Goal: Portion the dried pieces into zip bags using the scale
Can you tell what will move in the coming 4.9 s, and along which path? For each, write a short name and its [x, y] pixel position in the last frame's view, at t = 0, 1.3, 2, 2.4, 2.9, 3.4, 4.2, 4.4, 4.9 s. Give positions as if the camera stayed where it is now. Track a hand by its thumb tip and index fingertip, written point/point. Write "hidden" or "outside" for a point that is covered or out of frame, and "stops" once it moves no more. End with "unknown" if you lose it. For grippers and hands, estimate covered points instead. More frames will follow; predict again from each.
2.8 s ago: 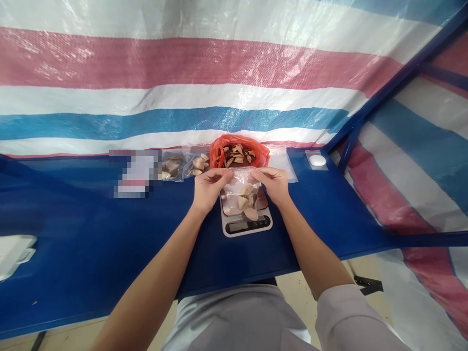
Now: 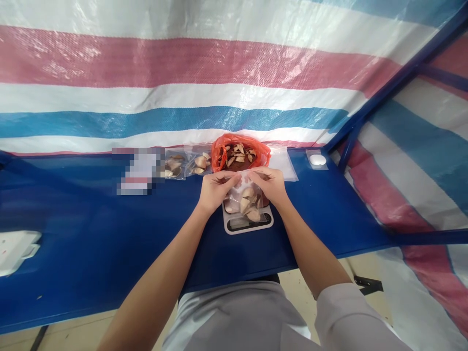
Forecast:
clear zip bag filled with dried slices: [246, 198] [246, 198] [240, 193] [212, 174] [173, 152] [171, 162] stops
left hand: [241, 176]/[240, 177] [242, 175]/[241, 177] [228, 166]/[230, 171] [195, 148]/[199, 157] [155, 158]/[159, 147] [176, 177]/[179, 159] [179, 174]/[182, 158] [180, 171]/[183, 157] [186, 170]/[187, 160]
right hand: [248, 173]/[247, 176] [248, 175]/[246, 178] [248, 175]/[245, 174] [224, 169]/[223, 171] [186, 140]/[187, 148] [182, 152]/[179, 154] [190, 176]/[183, 164] [190, 175]/[185, 164] [205, 173]/[196, 166]

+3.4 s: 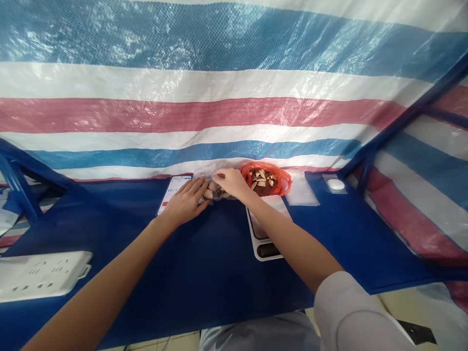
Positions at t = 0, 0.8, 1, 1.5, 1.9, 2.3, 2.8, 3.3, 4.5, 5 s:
clear zip bag filled with dried slices: [207, 187] [211, 183] [212, 183] [217, 189] [229, 201] stops
clear zip bag: [301, 189] [301, 189] [301, 189] [301, 189] [301, 189] [301, 189] [301, 189] [301, 189] [308, 194] [277, 206]
left hand: [210, 200]/[212, 183] [211, 197]/[213, 182] [214, 195]/[214, 181] [219, 194]/[218, 184] [236, 206]/[233, 194] [241, 214]/[237, 203] [243, 219]/[240, 202] [243, 218]/[240, 203] [244, 216]/[242, 206] [271, 190]/[270, 187]
right hand: [216, 178]/[212, 179] [221, 199]/[214, 188] [221, 198]/[216, 188] [236, 196]/[228, 190] [272, 202]/[264, 194] [297, 203]/[290, 196] [294, 205]/[289, 196] [294, 204]/[289, 197] [307, 189]/[300, 191] [295, 189]/[285, 187]

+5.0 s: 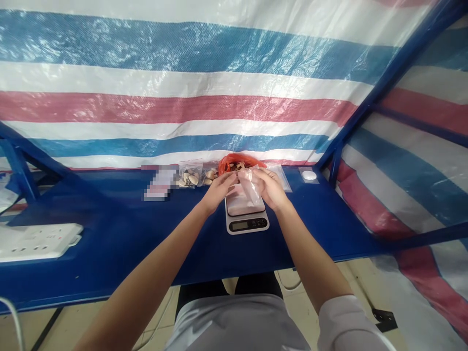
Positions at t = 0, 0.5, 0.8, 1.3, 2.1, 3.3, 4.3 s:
clear zip bag: [246, 189] [242, 191] [221, 189] [214, 186] [217, 192] [220, 190] [229, 186]
left hand: [239, 174]/[242, 173] [229, 178]/[228, 173] [216, 175]/[215, 170] [210, 176]/[212, 170] [220, 172]/[219, 168] [229, 179]/[226, 183] [237, 193]/[227, 164]
right hand: [252, 169]/[247, 169] [248, 168]/[244, 170] [233, 171]/[230, 173] [224, 177]/[223, 178] [231, 173]/[230, 174] [230, 180]/[229, 182] [234, 180]/[233, 181]

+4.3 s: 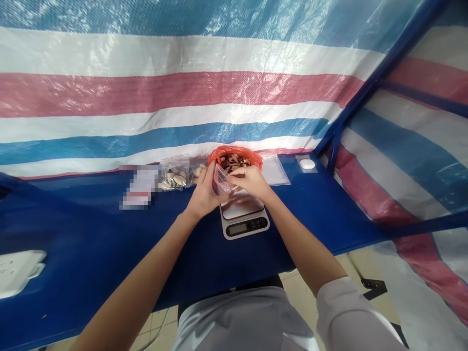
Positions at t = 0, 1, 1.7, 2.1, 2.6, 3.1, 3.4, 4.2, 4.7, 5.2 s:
clear zip bag: [222, 184] [221, 191] [224, 184] [222, 181] [222, 183] [221, 179] [217, 177] [214, 176] stops
left hand: [232, 192]/[217, 160] [230, 190]/[226, 167] [235, 190]/[225, 161] [233, 183]/[225, 165] [234, 184]/[225, 163] [232, 179]/[225, 161] [230, 174]/[224, 158] [226, 171]/[221, 156] stops
right hand: [227, 179]/[225, 179] [223, 179]/[224, 183] [221, 178]/[220, 183] [229, 171]/[226, 168] [229, 170]/[229, 176] [230, 165]/[228, 169] [238, 161]/[233, 161] [233, 164]/[228, 156] [241, 165]/[232, 159] [243, 167]/[236, 168]

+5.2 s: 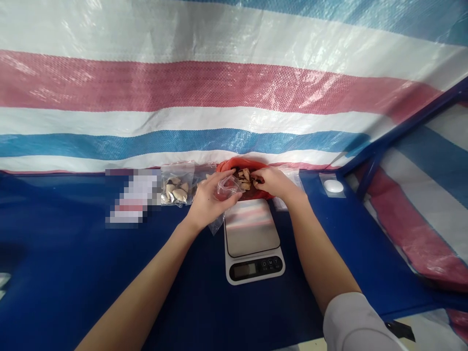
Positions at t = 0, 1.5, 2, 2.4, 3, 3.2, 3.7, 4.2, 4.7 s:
handful of dried brown slices: hidden hidden hidden [256, 183] [253, 179] [252, 179] [249, 183] [246, 184] [257, 174]
left hand: [241, 193]/[237, 172] [242, 194]/[239, 173] [242, 194]/[239, 174] [242, 194]/[239, 174] [243, 196]/[241, 175] [245, 198]/[243, 177] [245, 197]/[243, 176] [248, 203]/[241, 171] [246, 194]/[240, 163]
right hand: [256, 183]/[249, 182] [257, 185]/[247, 182] [254, 186]/[244, 185] [256, 186]/[251, 187] [254, 177]/[248, 178] [244, 183]/[238, 184] [241, 185]/[237, 194] [243, 183]/[240, 195] [253, 175]/[248, 183]

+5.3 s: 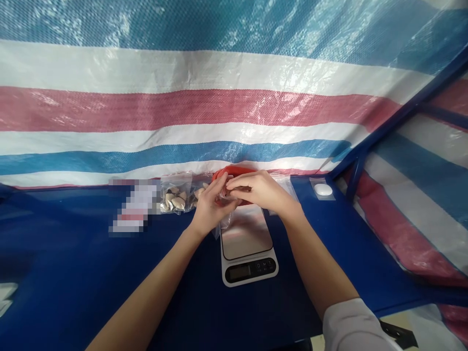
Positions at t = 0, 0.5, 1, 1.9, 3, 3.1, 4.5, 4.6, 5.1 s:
left hand: [240, 201]/[231, 171] [240, 203]/[234, 174] [237, 202]/[232, 186] [231, 198]/[224, 182] [233, 199]/[229, 187] [233, 199]/[228, 187] [237, 204]/[236, 192] [236, 204]/[236, 193] [233, 202]/[231, 187]
right hand: [232, 192]/[225, 198] [239, 191]/[242, 198] [239, 187]/[239, 193] [239, 194]/[239, 193] [245, 191]/[242, 191] [244, 191]/[243, 192] [233, 196]/[224, 198] [231, 197]/[222, 198] [244, 187]/[236, 182]

